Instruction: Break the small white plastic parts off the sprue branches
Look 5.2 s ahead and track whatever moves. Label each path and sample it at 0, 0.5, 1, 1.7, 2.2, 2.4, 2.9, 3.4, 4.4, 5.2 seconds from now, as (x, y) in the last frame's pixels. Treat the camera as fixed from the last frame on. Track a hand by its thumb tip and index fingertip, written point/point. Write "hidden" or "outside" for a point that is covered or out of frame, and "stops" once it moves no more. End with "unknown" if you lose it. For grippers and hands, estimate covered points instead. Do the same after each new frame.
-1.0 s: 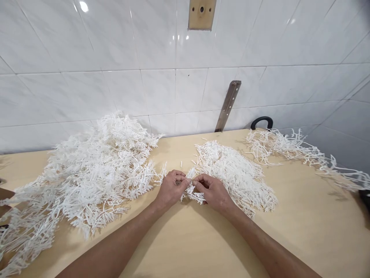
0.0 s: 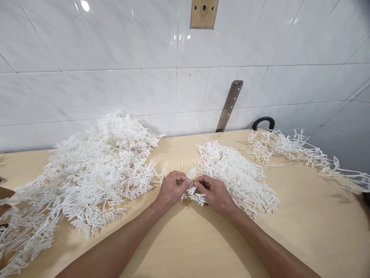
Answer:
left hand: (190, 181)/(191, 186) (190, 181)/(192, 185) (189, 183)/(192, 186) (187, 182)/(188, 187) (187, 177)/(188, 184) (186, 179)/(190, 182) (188, 182)/(191, 183) (188, 179)/(191, 183) (185, 177)/(186, 180) (188, 176)/(189, 178)

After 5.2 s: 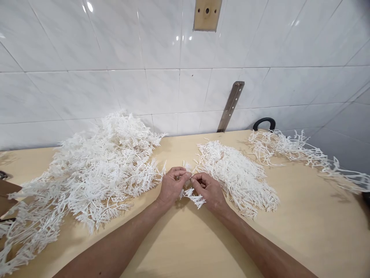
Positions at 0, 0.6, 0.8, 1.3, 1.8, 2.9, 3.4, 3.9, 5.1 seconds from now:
white plastic sprue branch: (190, 192) (191, 193) (191, 195) (187, 190) (188, 197) (189, 201) (184, 192) stops
right hand: (192, 179)/(192, 183) (192, 182)/(192, 185) (191, 183)/(191, 187) (202, 175)/(203, 175) (192, 180)/(191, 183) (193, 183)/(193, 186) (204, 173)/(206, 174) (199, 175)/(199, 177) (194, 178)/(196, 182)

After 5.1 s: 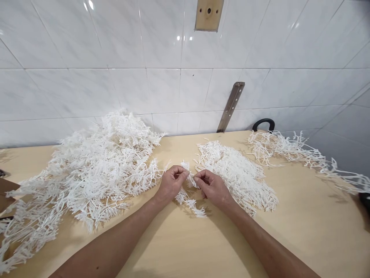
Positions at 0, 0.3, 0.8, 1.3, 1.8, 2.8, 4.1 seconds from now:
left hand: (189, 172)/(186, 176) (192, 178)/(192, 181) (194, 178)/(190, 184) (196, 180)/(188, 185) (197, 181)/(188, 186) (197, 181)/(189, 180) (192, 175)/(189, 173)
right hand: (194, 178)/(196, 181) (198, 175)/(198, 177) (199, 178)/(195, 173) (199, 181)/(195, 178) (200, 180)/(196, 174) (197, 180)/(198, 183) (198, 182)/(197, 185)

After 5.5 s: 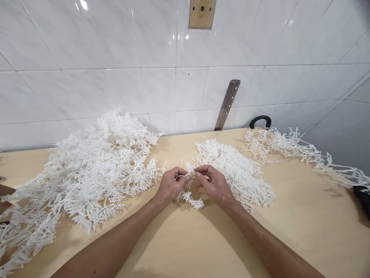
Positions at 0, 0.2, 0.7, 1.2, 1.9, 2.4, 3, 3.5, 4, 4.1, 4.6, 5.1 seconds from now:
white plastic sprue branch: (187, 191) (187, 193) (189, 197) (187, 193) (190, 197) (189, 195) (189, 193) (185, 192) (187, 194) (186, 194) (186, 200) (185, 195)
left hand: (191, 178)/(188, 177) (194, 180)/(190, 179) (195, 186)/(195, 186) (190, 174)/(188, 179) (188, 183)/(192, 178) (190, 178)/(190, 179) (188, 172)/(186, 180) (188, 174)/(188, 178) (189, 176)/(188, 179) (189, 177)/(188, 182) (189, 178)/(185, 186) (191, 175)/(189, 180)
right hand: (196, 173)/(195, 172) (196, 173)/(195, 169) (196, 175)/(194, 172) (198, 171)/(199, 176) (195, 174)/(195, 176) (194, 174)/(194, 177) (192, 175)/(193, 178) (196, 175)/(194, 174) (196, 175)/(195, 176) (196, 175)/(195, 177) (197, 177)/(195, 178) (206, 169)/(206, 170)

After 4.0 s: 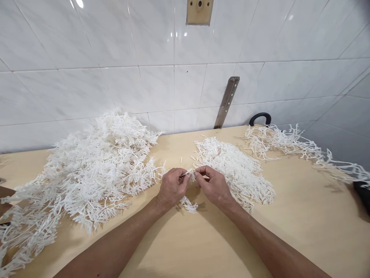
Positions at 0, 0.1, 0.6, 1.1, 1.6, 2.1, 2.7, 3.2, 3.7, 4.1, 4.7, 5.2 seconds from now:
right hand: (196, 173)/(195, 174) (196, 174)/(195, 175) (197, 175)/(195, 177) (205, 167)/(206, 168) (195, 174)/(194, 178) (194, 175)/(194, 179) (196, 178)/(195, 178) (197, 177)/(196, 179) (210, 167)/(211, 167) (191, 176)/(194, 183) (193, 178)/(192, 180) (192, 178)/(193, 179)

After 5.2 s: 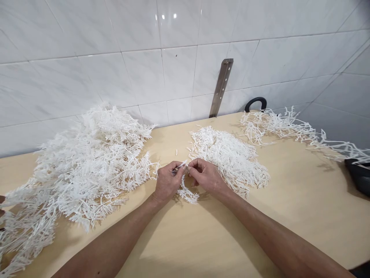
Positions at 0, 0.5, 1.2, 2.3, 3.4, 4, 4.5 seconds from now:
right hand: (187, 169)/(188, 170) (189, 170)/(188, 170) (197, 157)/(199, 159) (187, 170)/(188, 174) stops

